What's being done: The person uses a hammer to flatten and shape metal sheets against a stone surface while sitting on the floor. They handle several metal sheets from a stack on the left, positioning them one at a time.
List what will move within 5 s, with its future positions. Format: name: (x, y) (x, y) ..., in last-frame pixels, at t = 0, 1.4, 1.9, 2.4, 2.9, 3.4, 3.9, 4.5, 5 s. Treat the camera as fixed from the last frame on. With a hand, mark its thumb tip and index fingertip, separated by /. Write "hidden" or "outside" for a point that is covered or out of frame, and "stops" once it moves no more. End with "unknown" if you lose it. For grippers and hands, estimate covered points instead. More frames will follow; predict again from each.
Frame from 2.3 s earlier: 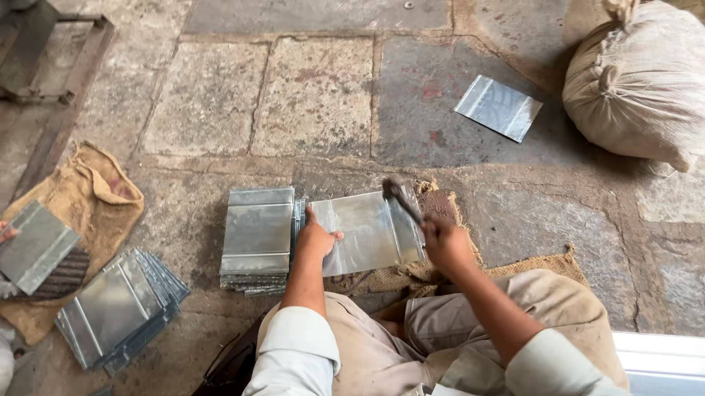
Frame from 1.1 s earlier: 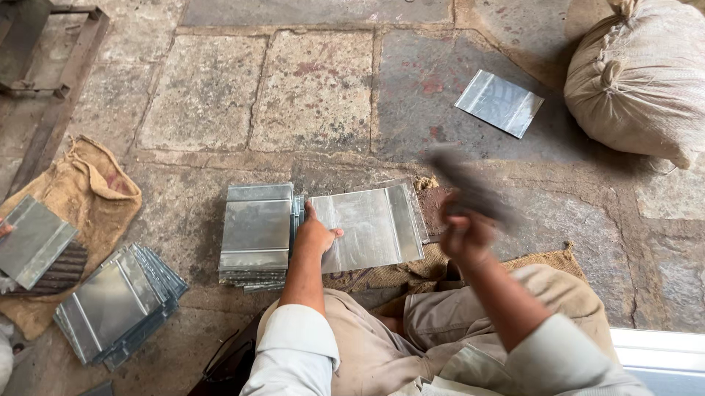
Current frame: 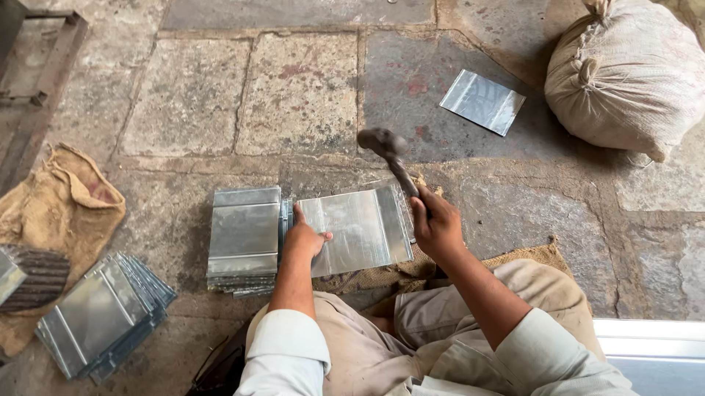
hammer: (397, 165) (418, 213) (402, 239) (489, 197) (448, 200) (447, 190) (435, 194) (442, 203) (436, 204)
grooved rectangular metal sheet: (352, 230) (345, 207) (340, 206) (341, 209) (341, 207) (342, 211) stops
left hand: (330, 235)/(289, 202) (318, 210)/(291, 210) (311, 207)/(290, 207) (308, 204)/(285, 204) stops
right hand: (414, 203)/(413, 196) (416, 232)/(420, 233) (408, 252)/(417, 261) (470, 222)/(455, 226) (447, 227)/(442, 236) (451, 220)/(452, 231) (439, 221)/(441, 234) (435, 223)/(438, 233) (433, 222)/(435, 233)

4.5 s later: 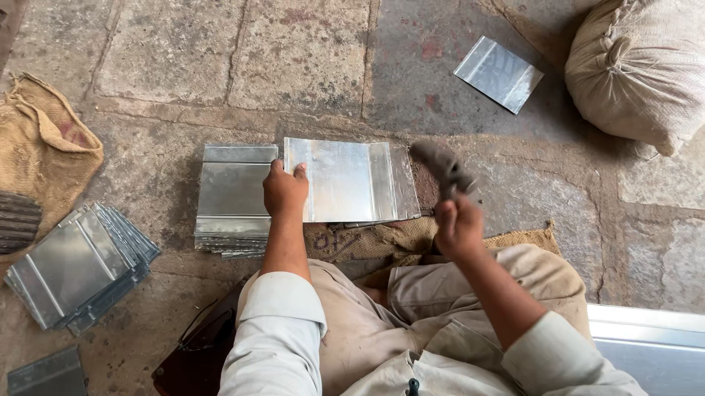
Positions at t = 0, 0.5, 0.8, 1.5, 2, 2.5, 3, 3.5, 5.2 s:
hammer: (447, 180) (440, 181) (435, 158) (415, 174) (412, 170) (418, 159) (447, 209) (445, 210) (430, 211)
grooved rectangular metal sheet: (340, 180) (341, 182) (342, 183) (343, 185) (343, 186) (343, 187) (341, 188) (354, 195) (346, 173)
left hand: (303, 165)/(281, 165) (305, 166)/(281, 165) (305, 166)/(283, 165) (307, 166)/(285, 165) (308, 166)/(285, 165) (307, 169)/(284, 166) (300, 170)/(290, 187) (297, 210)/(302, 184) (327, 173)/(287, 179)
right hand: (439, 202)/(439, 212) (436, 199)/(435, 211) (438, 189)/(436, 204) (424, 187)/(424, 204) (423, 180)/(426, 198) (423, 175)/(424, 191) (451, 207)/(447, 227) (448, 210)/(445, 230) (435, 223)/(437, 233)

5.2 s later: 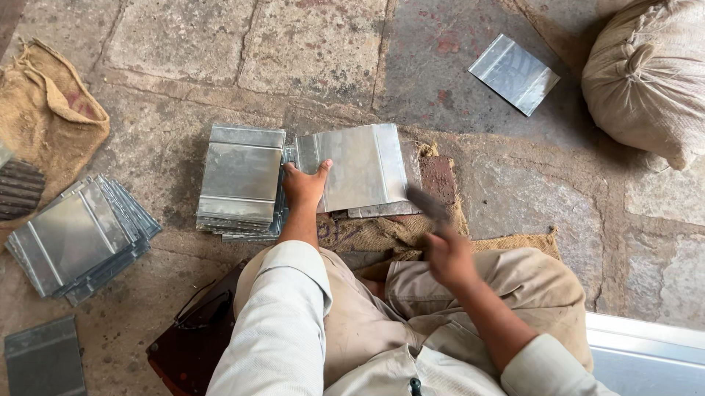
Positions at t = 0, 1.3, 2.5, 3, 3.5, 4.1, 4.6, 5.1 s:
hammer: (434, 212) (406, 210) (426, 208) (606, 287) (634, 177) (477, 139) (411, 185) (455, 216)
grooved rectangular metal sheet: (350, 167) (352, 174) (353, 174) (355, 178) (355, 179) (355, 181) (359, 178) (357, 186)
right hand: (438, 225)/(439, 235) (427, 228)/(425, 244) (443, 230)/(434, 234) (548, 265)/(520, 240) (559, 222)/(528, 221) (482, 194)/(473, 217) (429, 218)/(431, 235) (443, 227)/(439, 230)

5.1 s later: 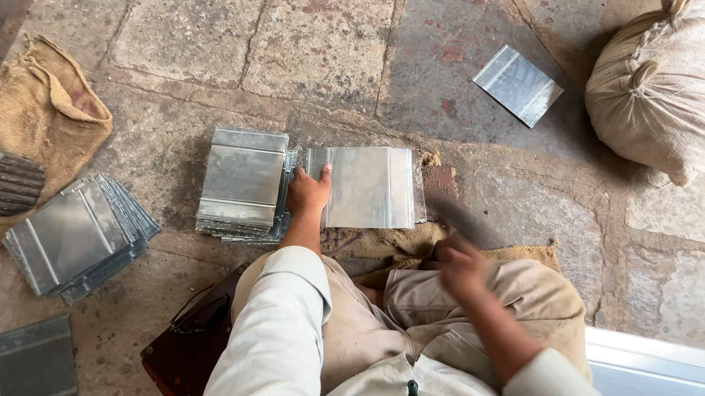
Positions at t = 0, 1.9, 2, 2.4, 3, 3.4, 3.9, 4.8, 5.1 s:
hammer: (458, 222) (613, 306) (458, 217) (656, 211) (595, 150) (415, 192) (499, 234) (441, 142) (630, 250)
grooved rectangular metal sheet: (360, 188) (360, 194) (362, 194) (360, 195) (359, 196) (363, 197) (362, 199) stops
right hand: (446, 233)/(441, 235) (527, 278)/(509, 240) (449, 239)/(450, 240) (560, 238)/(537, 224) (536, 216)/(517, 213) (436, 224)/(437, 237) (468, 242)/(460, 235) (457, 200)/(455, 210) (534, 246)/(512, 229)

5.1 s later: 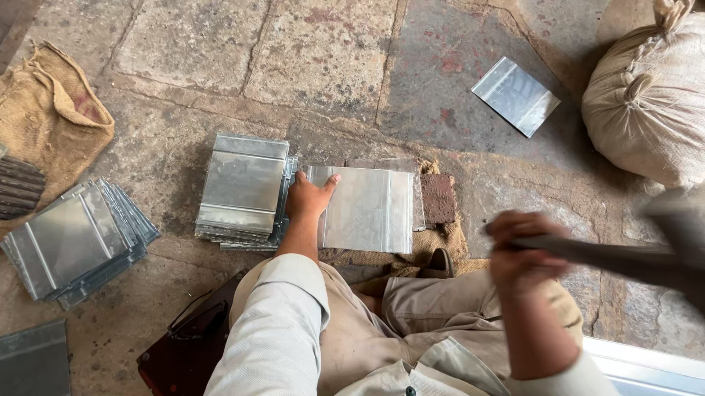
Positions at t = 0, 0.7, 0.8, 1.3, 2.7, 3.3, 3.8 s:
hammer: (628, 259) (503, 209) (413, 189) (521, 190) (421, 191) (417, 200) (426, 214)
grooved rectangular metal sheet: (359, 209) (360, 209) (361, 210) (360, 207) (359, 192) (355, 189) (352, 185)
left hand: (340, 178)/(301, 175) (340, 180)/(301, 177) (340, 179)/(302, 178) (340, 178)/(302, 178) (329, 169)/(296, 175) (319, 166)/(291, 175) (316, 165)/(289, 174)
right hand: (533, 253)/(510, 236) (466, 224)/(459, 227) (435, 218)/(436, 227) (481, 218)/(464, 221) (437, 227)/(439, 233) (443, 241)/(446, 244) (446, 259)/(449, 261)

